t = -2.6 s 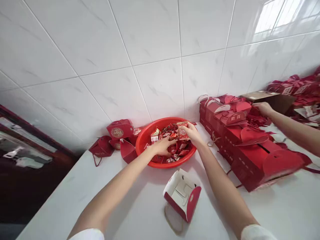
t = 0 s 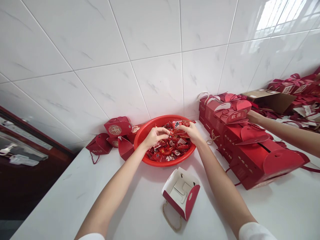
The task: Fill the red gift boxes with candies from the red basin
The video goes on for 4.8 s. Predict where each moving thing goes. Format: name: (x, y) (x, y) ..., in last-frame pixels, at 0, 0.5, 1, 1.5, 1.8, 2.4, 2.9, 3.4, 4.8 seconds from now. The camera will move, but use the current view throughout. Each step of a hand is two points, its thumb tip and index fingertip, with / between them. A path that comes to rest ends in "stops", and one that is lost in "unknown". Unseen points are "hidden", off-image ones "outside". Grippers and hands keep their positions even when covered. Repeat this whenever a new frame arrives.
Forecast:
handful of red-wrapped candies: (181, 126) (180, 126) (180, 126) (180, 126) (180, 125) (182, 124) (183, 124) (182, 124) (189, 120)
left hand: (170, 136)/(169, 134) (164, 144)/(167, 146) (167, 153)/(175, 148) (163, 137)/(167, 131) (164, 140)/(171, 136) (176, 158)/(183, 153) (170, 145)/(178, 142) (166, 144)/(176, 141) (172, 143)/(172, 143)
right hand: (177, 127)/(177, 125) (176, 127)/(176, 125) (176, 128)/(176, 124) (176, 127)/(176, 125) (176, 127)/(177, 125) (177, 125)/(177, 123) (178, 124)/(179, 124) (178, 124)/(179, 123) (185, 118)/(183, 117)

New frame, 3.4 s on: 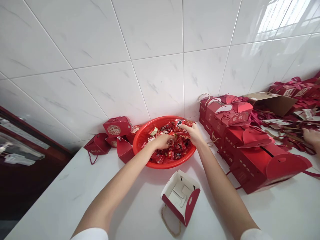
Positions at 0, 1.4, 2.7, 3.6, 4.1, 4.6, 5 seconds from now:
small red gift box with beige rope handles: (181, 197) (181, 197) (177, 197) (172, 197) (170, 194) (172, 199) (176, 199)
handful of red-wrapped candies: (182, 125) (190, 121) (169, 169) (168, 200) hidden hidden hidden
left hand: (166, 145)/(176, 143) (172, 144)/(172, 145) (163, 211)/(171, 177) (160, 211)/(168, 171) (158, 199)/(159, 183) (160, 202)/(158, 183) (174, 209)/(166, 195)
right hand: (178, 125)/(179, 124) (186, 119)/(184, 119) (167, 173)/(167, 170) (182, 192)/(179, 188) (187, 197)/(189, 194) (183, 216)/(180, 208) (183, 195)/(172, 185)

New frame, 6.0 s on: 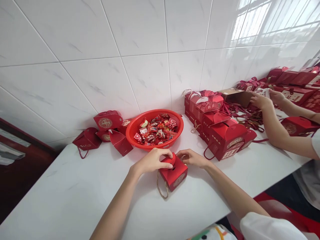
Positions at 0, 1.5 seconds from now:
small red gift box with beige rope handles: (174, 173) (182, 170)
right hand: (181, 164)/(175, 162) (195, 167)/(191, 163)

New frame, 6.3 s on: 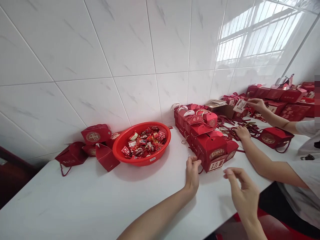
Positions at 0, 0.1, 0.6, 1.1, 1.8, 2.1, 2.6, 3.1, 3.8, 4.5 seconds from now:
small red gift box with red rope handles: (96, 134) (96, 134) (96, 134) (96, 134) (94, 134) (104, 135) (154, 183) (153, 187) (157, 195) (150, 183)
right hand: (226, 167)/(224, 170) (212, 173)/(213, 174) (206, 166)/(211, 171) (195, 172)/(200, 179) (171, 171)/(176, 179) (162, 154)/(162, 153) (156, 178)/(157, 173) (166, 181)/(171, 179) (164, 210)/(161, 173) (159, 183)/(158, 157)

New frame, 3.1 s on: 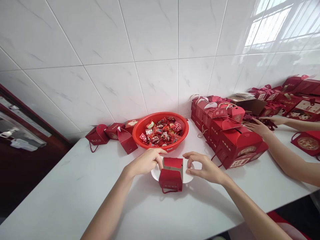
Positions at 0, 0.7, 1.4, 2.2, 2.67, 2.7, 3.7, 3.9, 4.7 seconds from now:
small red gift box with red rope handles: (171, 174) (174, 182) (167, 170) (163, 169) stops
handful of red-wrapped candies: hidden hidden hidden hidden (164, 128) (165, 127) (171, 121) (172, 120) (169, 120)
left hand: (153, 165)/(164, 172) (167, 181)/(173, 161) (161, 169)/(154, 174) (157, 147)/(160, 145) (159, 146)/(160, 137) (159, 145)/(160, 137) (167, 135)/(172, 132) (167, 136)/(170, 130) (166, 116)/(167, 116)
right hand: (186, 171)/(190, 170) (184, 198)/(179, 162) (177, 171)/(175, 147) (170, 133)/(170, 124) (168, 132)/(166, 127) (169, 130)/(166, 127) (172, 119)/(171, 120) (173, 119)/(172, 119) (168, 118)/(170, 120)

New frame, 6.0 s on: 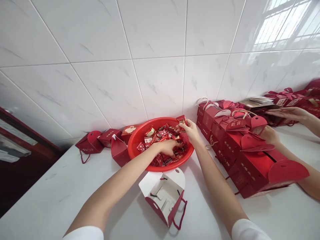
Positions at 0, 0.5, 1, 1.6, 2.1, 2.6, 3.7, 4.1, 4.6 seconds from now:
left hand: (174, 158)/(185, 150) (170, 145)/(172, 143) (171, 142)/(178, 137) (176, 157)/(180, 149) (174, 139)/(176, 141) (167, 129)/(168, 129) (172, 145)/(173, 140) (169, 124)/(173, 120) (176, 132)/(181, 119)

